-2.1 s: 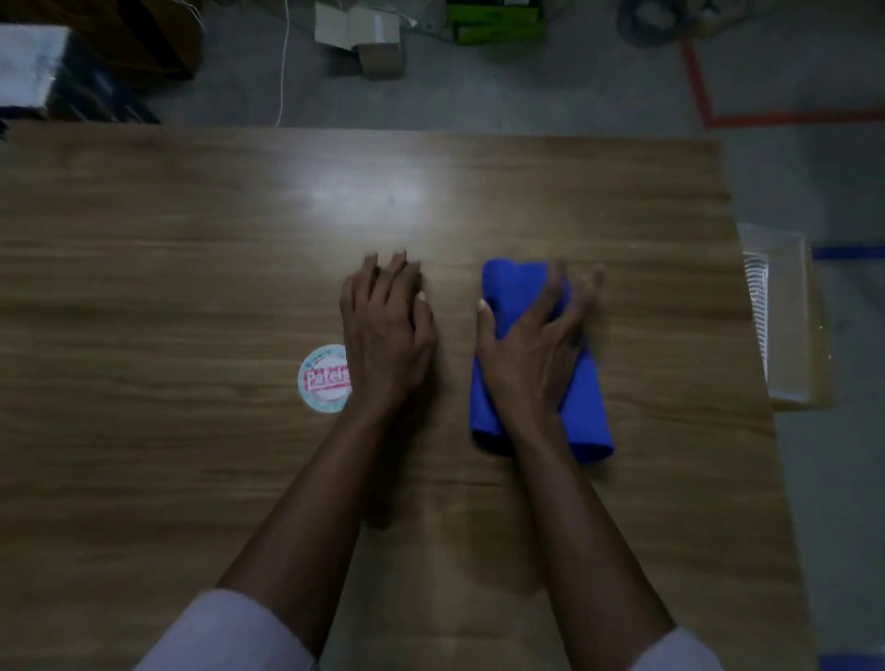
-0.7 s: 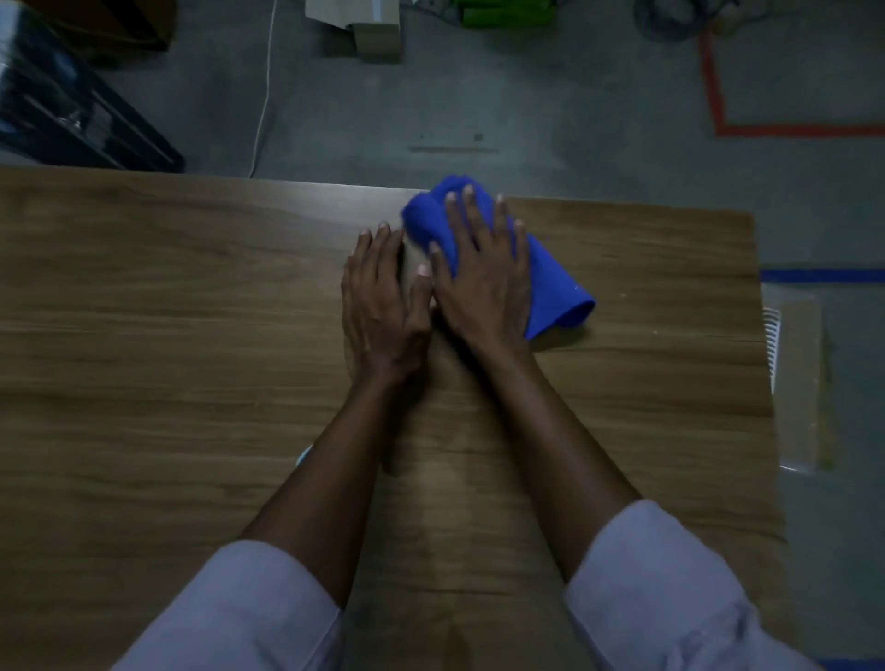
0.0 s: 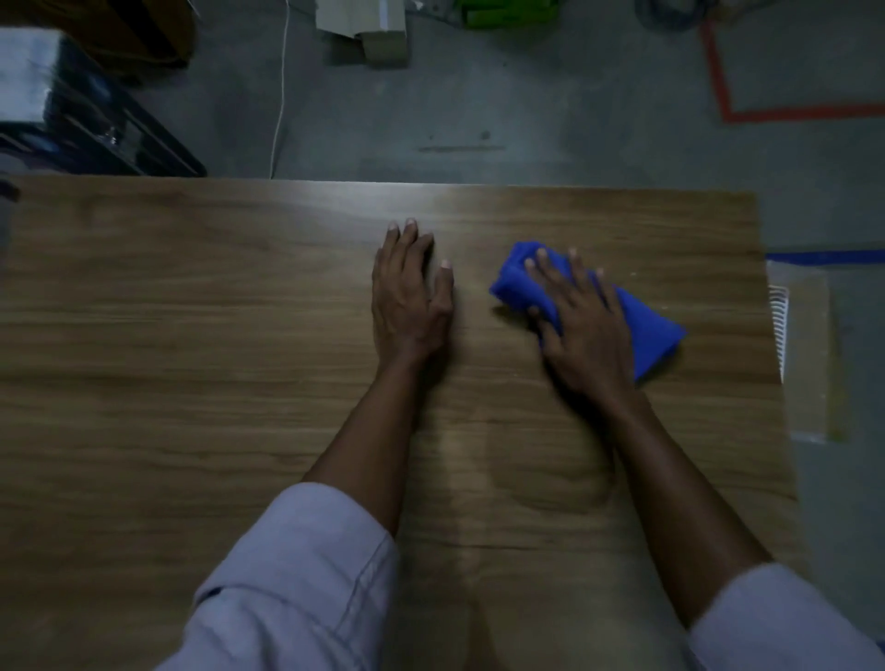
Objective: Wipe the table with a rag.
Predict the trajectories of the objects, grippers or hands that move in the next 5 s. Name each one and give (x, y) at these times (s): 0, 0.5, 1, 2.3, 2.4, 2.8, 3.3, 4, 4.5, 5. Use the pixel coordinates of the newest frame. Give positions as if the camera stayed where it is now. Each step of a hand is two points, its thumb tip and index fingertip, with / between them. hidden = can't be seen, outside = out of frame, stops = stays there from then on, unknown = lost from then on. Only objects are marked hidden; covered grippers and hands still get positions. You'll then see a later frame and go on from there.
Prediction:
blue cloth rag: (584, 313) (566, 319) (536, 338) (525, 318) (497, 359) (516, 366) (510, 401) (516, 469) (512, 440) (491, 430)
left hand: (441, 263)/(425, 243) (442, 258)/(432, 244) (444, 302)/(431, 271) (448, 341)/(432, 304) (463, 364)/(458, 324) (505, 367)/(499, 319) (471, 439)/(484, 369) (458, 480)/(487, 431) (465, 524)/(488, 446) (460, 485)/(472, 424)
right hand: (536, 312)/(533, 262) (549, 324)/(539, 276) (532, 358)/(499, 302) (471, 345)/(459, 298) (460, 383)/(445, 343) (512, 400)/(525, 345) (540, 421)/(518, 374) (551, 499)/(530, 458) (523, 498)/(513, 437) (505, 467)/(498, 402)

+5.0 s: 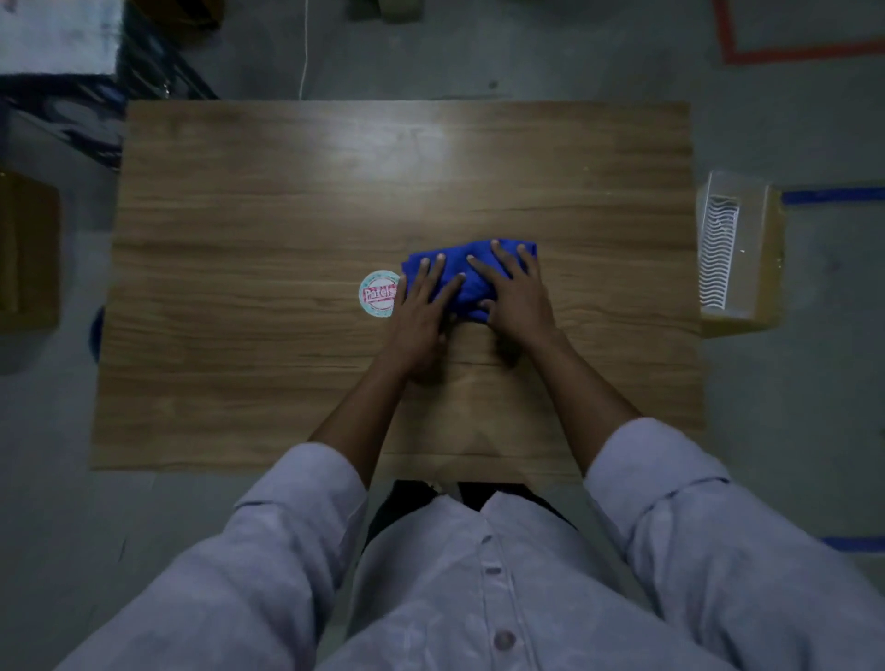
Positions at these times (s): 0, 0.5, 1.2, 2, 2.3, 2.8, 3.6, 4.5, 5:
blue cloth rag: (470, 279) (475, 376) (464, 448) (457, 422) (449, 514) (434, 365) (447, 208) (439, 210) (374, 150)
left hand: (447, 316)/(456, 273) (435, 417)/(463, 378) (433, 483)/(448, 448) (430, 470)/(436, 424) (400, 559)/(434, 509) (406, 387)/(430, 341) (476, 239)/(476, 196) (470, 238)/(472, 203) (408, 172)/(401, 132)
right hand: (481, 309)/(476, 263) (507, 407)/(483, 365) (494, 489)/(481, 446) (482, 458)/(458, 415) (461, 563)/(442, 525) (429, 395)/(442, 357) (481, 282)/(467, 261) (474, 216)/(472, 199) (464, 218)/(457, 205)

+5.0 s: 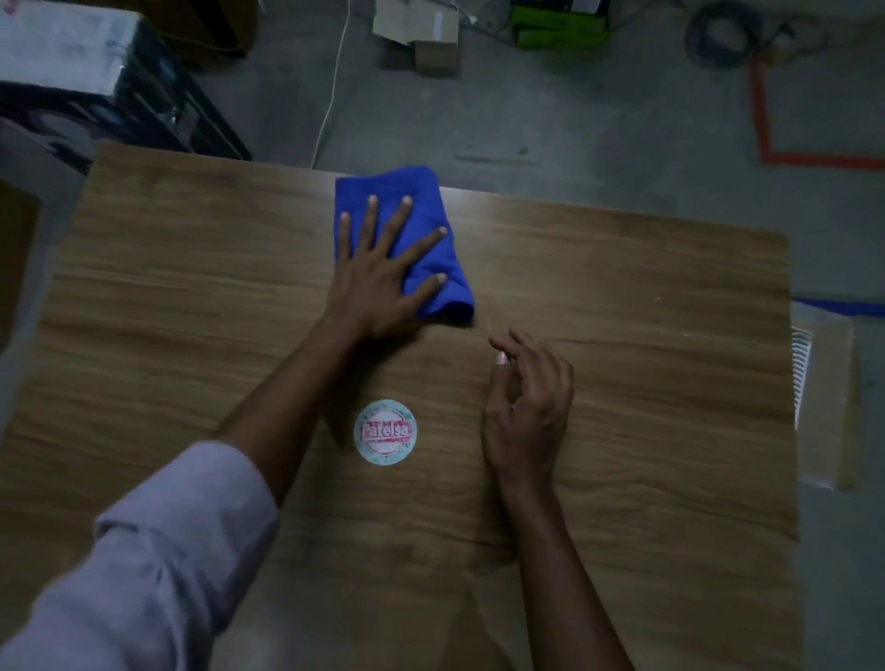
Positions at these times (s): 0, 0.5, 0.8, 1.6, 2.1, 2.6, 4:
blue cloth rag: (398, 246) (413, 226) (391, 301) (383, 385) (414, 297) (430, 472) (381, 654)
left hand: (437, 278)/(434, 228) (444, 253)/(446, 204) (430, 342)/(437, 291) (419, 424)/(431, 372) (444, 333)/(454, 282) (462, 522)/(477, 463) outside/(428, 643)
right hand: (508, 360)/(501, 342) (451, 335)/(444, 316) (450, 368)/(447, 350) (421, 438)/(418, 415) (448, 458)/(445, 435) (445, 502)/(446, 474) (424, 665)/(418, 631)

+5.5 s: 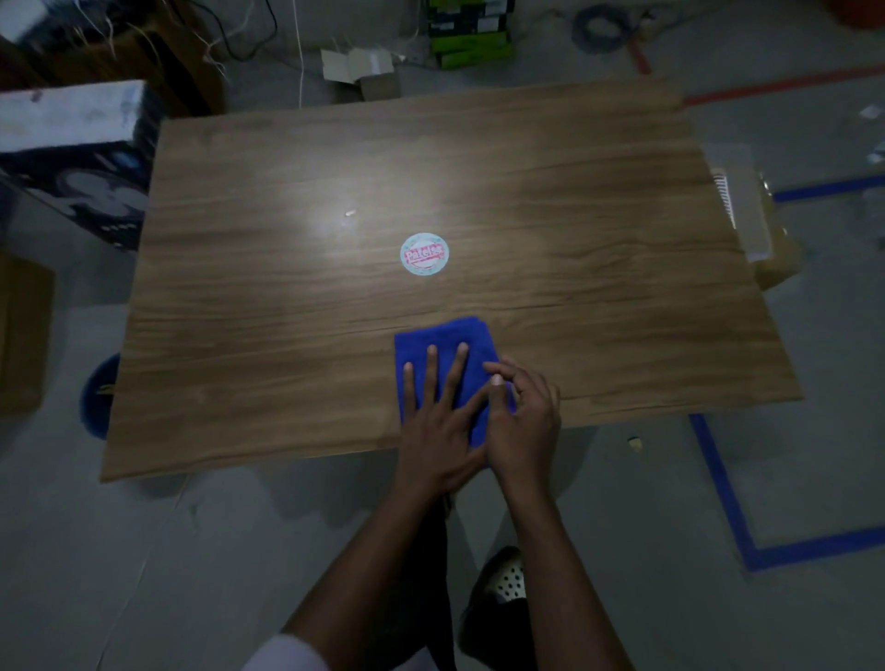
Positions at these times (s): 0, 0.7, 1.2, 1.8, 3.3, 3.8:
blue cloth rag: (452, 392) (454, 346) (453, 261) (436, 226) (439, 135) (437, 145)
left hand: (499, 427)/(494, 371) (407, 309)/(418, 303) (380, 244)/(377, 241) (345, 206)/(345, 208) (341, 142)/(329, 124) (345, 145)/(335, 119)
right hand: (497, 385)/(485, 370) (427, 339)/(454, 307) (409, 253)/(436, 216) (396, 217)/(426, 182) (404, 125)/(422, 102) (387, 135)/(424, 99)

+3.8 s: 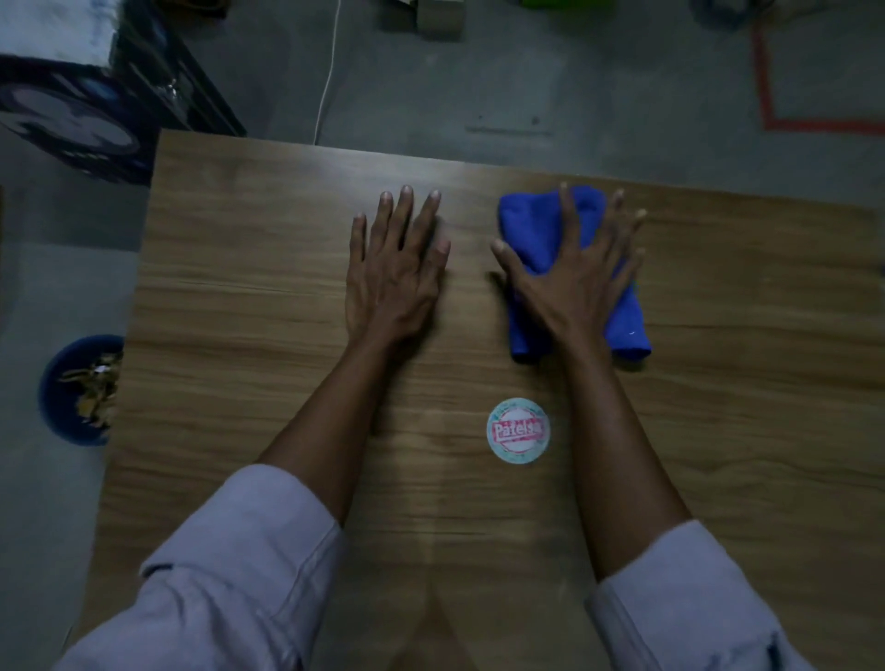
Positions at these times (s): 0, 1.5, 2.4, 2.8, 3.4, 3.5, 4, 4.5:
blue cloth rag: (567, 277) (549, 224) (552, 242) (533, 278) (539, 332) (535, 318) (558, 320) (522, 466)
left hand: (437, 245)/(428, 196) (418, 235)/(397, 195) (417, 247)/(419, 223) (449, 312)/(445, 276) (435, 354)/(427, 317) (434, 353)/(427, 316) (423, 379)/(420, 339) (420, 443)/(413, 397)
right hand: (501, 248)/(562, 196) (516, 204)/(544, 171) (512, 225)/(525, 187) (539, 277)/(530, 254) (520, 324)/(522, 299) (484, 315)/(501, 274) (531, 297)/(542, 271) (494, 481)/(487, 429)

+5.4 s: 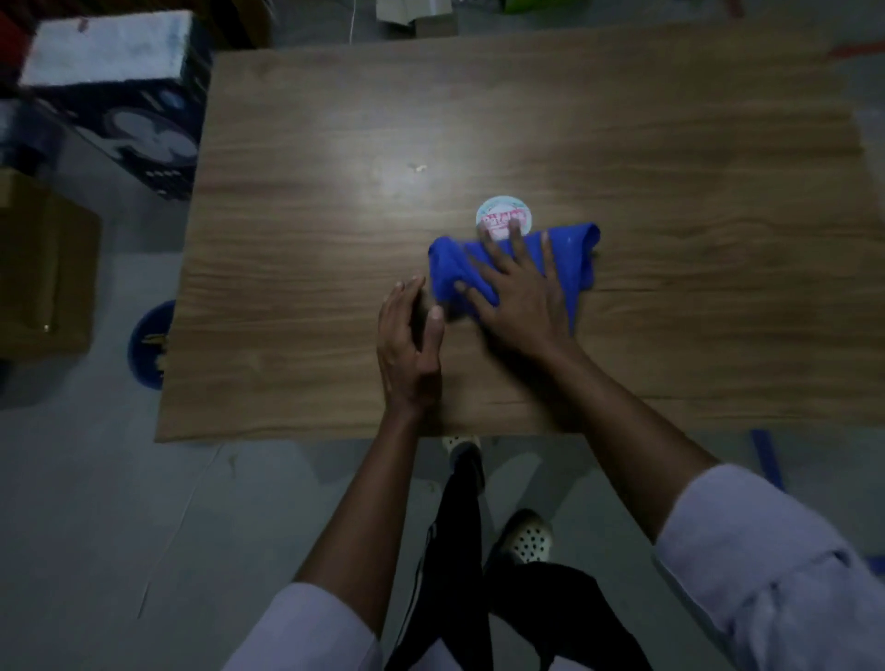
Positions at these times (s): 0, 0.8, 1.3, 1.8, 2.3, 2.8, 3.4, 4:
blue cloth rag: (516, 277) (515, 427) (508, 365) (389, 361) (399, 364) (395, 335) (390, 317) (464, 263)
left hand: (435, 310)/(423, 285) (435, 368)/(417, 337) (414, 365)/(408, 339) (354, 345)/(348, 315) (355, 306)/(345, 273) (352, 303)/(335, 264) (354, 304)/(335, 262) (370, 281)/(342, 246)
right hand: (464, 288)/(467, 250) (473, 453)/(465, 397) (474, 362)/(500, 306) (358, 379)/(360, 325) (360, 384)/(366, 323) (354, 345)/(365, 289) (363, 323)/(359, 279) (437, 261)/(444, 223)

